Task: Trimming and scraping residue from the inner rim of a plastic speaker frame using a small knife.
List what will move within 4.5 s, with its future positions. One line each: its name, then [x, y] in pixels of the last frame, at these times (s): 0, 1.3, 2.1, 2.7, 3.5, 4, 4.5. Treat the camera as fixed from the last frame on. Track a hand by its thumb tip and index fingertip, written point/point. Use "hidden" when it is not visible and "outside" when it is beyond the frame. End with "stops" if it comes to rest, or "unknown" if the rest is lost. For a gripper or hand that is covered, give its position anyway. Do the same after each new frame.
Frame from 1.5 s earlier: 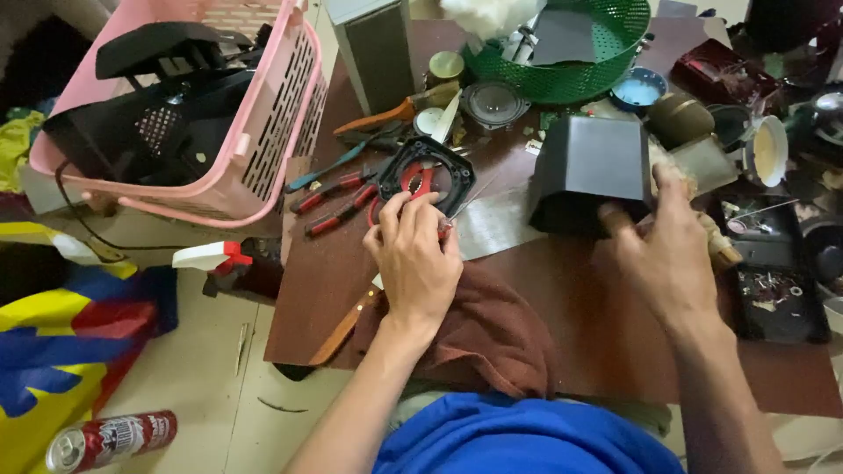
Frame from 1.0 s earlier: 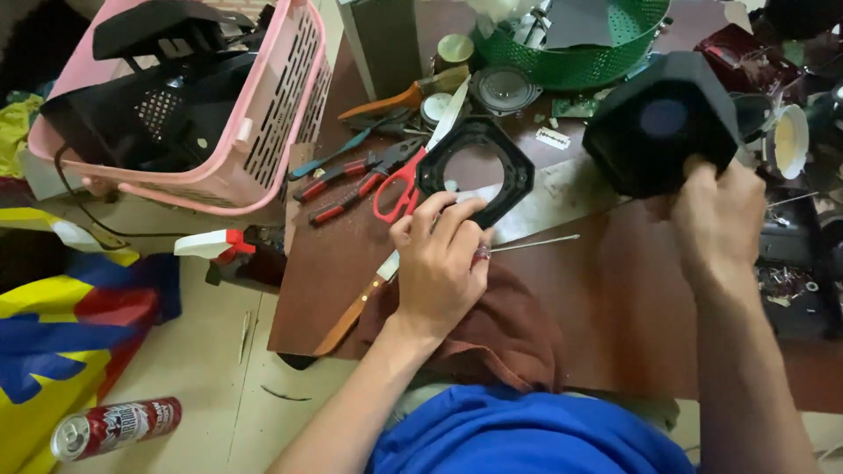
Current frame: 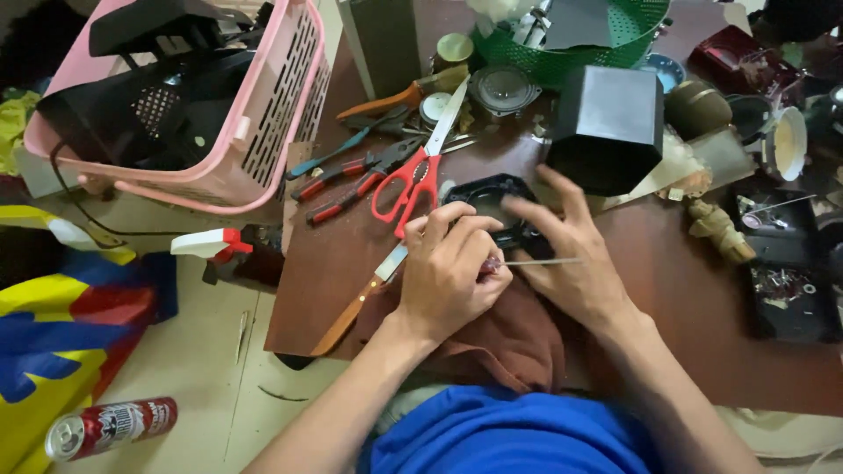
black plastic speaker frame: [498, 221] [524, 189] [504, 205] [513, 200] [525, 212] stops
small red-handled screwdriver: [511, 263] [447, 223] [457, 258] [468, 257] [378, 193] [374, 207] [370, 222]
left hand: [486, 251]/[487, 260] [456, 230]/[450, 241] [466, 258]/[456, 259] [473, 263]/[464, 268] [373, 214]/[371, 199] [399, 222]/[393, 223] [411, 265]/[407, 251]
right hand: [520, 250]/[505, 204] [533, 202]/[552, 191] [497, 245]/[504, 223] [501, 238]/[513, 223] [504, 243]/[522, 231] [509, 246]/[526, 232] [495, 256]/[524, 216]

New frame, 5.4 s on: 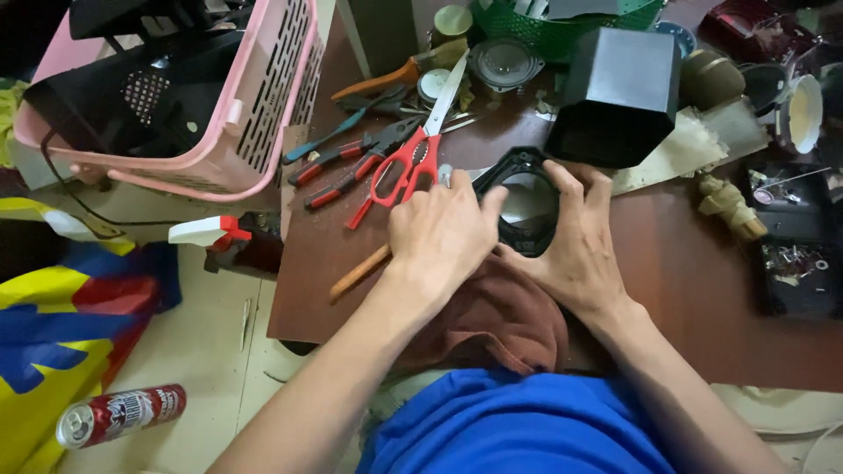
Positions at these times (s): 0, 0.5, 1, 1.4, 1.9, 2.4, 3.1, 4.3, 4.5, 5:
wooden-handled knife: [375, 263] [382, 251] [395, 256] [386, 241] [396, 258] [397, 250] [397, 236] [457, 275] [403, 270] [406, 237]
left hand: [496, 192]/[459, 196] [505, 192]/[461, 201] [504, 185]/[472, 201] [507, 181]/[478, 204] [504, 184]/[473, 201] [506, 183]/[476, 198] [505, 184]/[484, 201] [442, 213]/[451, 160] [430, 218]/[446, 161] [492, 201]/[500, 204]
right hand: [495, 252]/[547, 158] [495, 250]/[542, 160] [499, 250]/[541, 163] [500, 249]/[540, 167] [500, 250]/[542, 164] [501, 249]/[538, 169] [506, 247]/[541, 174] [486, 236]/[542, 147] [485, 240]/[536, 151] [494, 256]/[525, 158]

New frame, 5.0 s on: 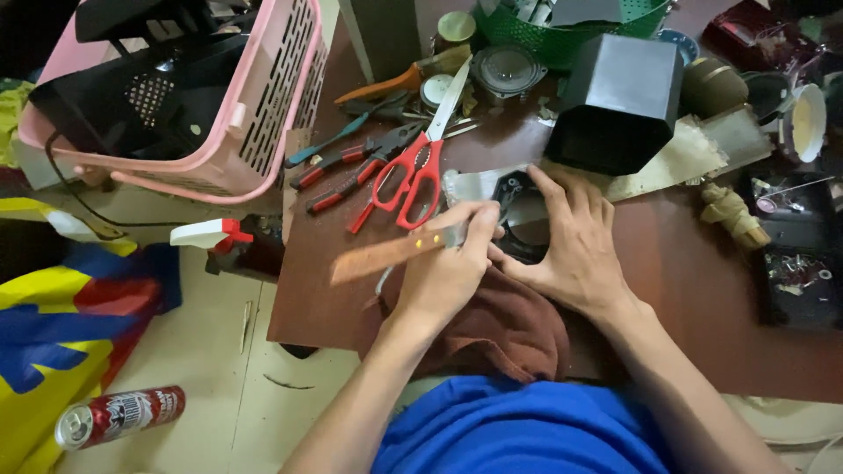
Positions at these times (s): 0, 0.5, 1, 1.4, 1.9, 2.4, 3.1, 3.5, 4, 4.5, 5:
wooden-handled knife: [411, 245] [402, 231] [396, 229] [395, 229] [400, 224] [403, 224] [407, 229] [341, 228] [355, 203] stops
metal tweezers with flat end: [460, 128] [460, 128] [460, 128] [460, 128] [460, 128] [460, 128] [460, 128] [460, 128] [478, 131] [494, 134] [497, 137]
left hand: [497, 209]/[505, 212] [489, 215]/[487, 208] [476, 214]/[479, 207] [474, 215]/[477, 213] [471, 213]/[475, 210] [474, 214]/[479, 214] [491, 215]/[489, 211] [394, 154]/[418, 178] [476, 142]/[483, 135] [474, 150]/[470, 147] [493, 155]/[474, 155]

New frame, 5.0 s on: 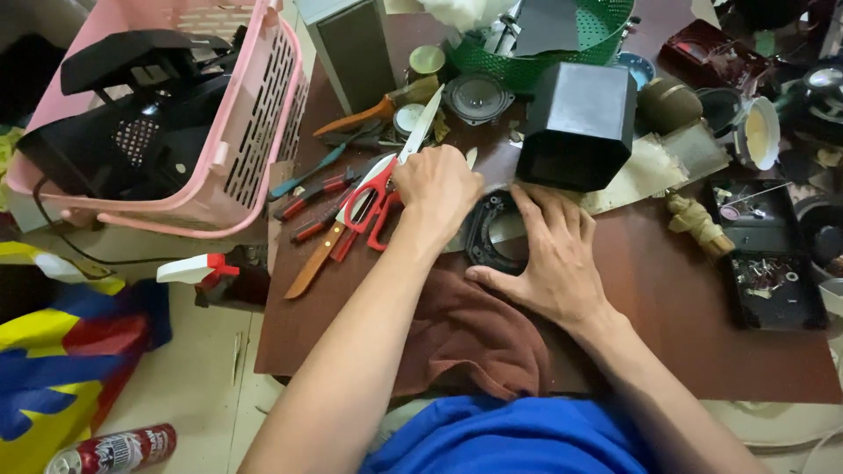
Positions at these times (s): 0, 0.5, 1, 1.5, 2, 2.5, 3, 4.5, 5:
metal tweezers with flat end: [469, 161] [468, 138] [463, 245] [471, 237] stops
left hand: [465, 178]/[449, 178] [461, 161]/[456, 150] [468, 243]/[467, 239] [467, 238]/[462, 254] [469, 240]/[468, 261] [466, 238]/[465, 256] [469, 239]/[463, 257] [463, 234]/[461, 251] [467, 232]/[463, 246]

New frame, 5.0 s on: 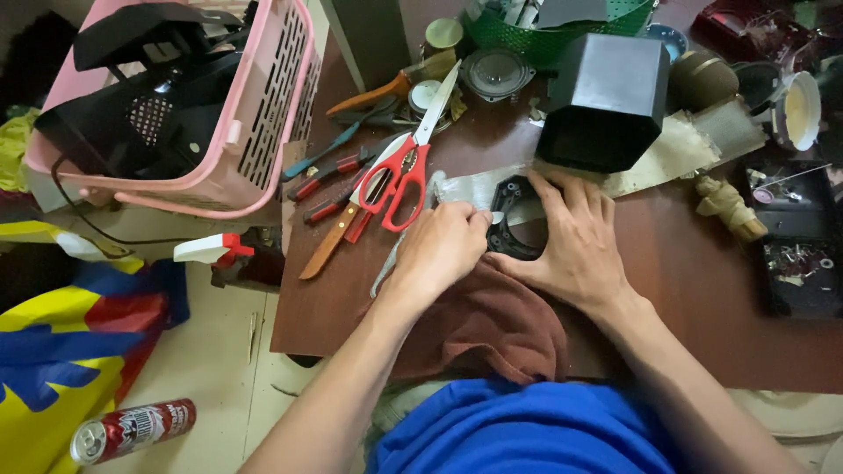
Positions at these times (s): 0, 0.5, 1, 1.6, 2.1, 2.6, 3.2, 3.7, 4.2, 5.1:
left hand: [485, 213]/[481, 228] [484, 215]/[472, 224] [492, 206]/[485, 213] [489, 212]/[476, 224] [489, 210]/[477, 227] [484, 212]/[475, 228] [485, 209]/[478, 224] [494, 213]/[479, 222] [488, 211]/[475, 227] [499, 231]/[486, 221]

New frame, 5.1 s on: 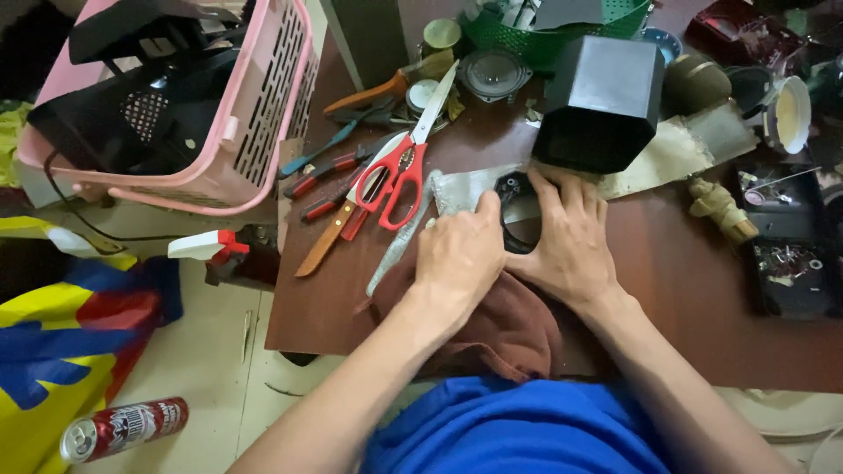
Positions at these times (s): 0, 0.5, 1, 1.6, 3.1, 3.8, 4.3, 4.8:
left hand: [495, 231]/[482, 221] [493, 222]/[481, 220] [488, 216]/[482, 215] [486, 219]/[478, 221] [493, 215]/[480, 219] [489, 207]/[479, 218] [503, 214]/[489, 220] [493, 200]/[478, 211]

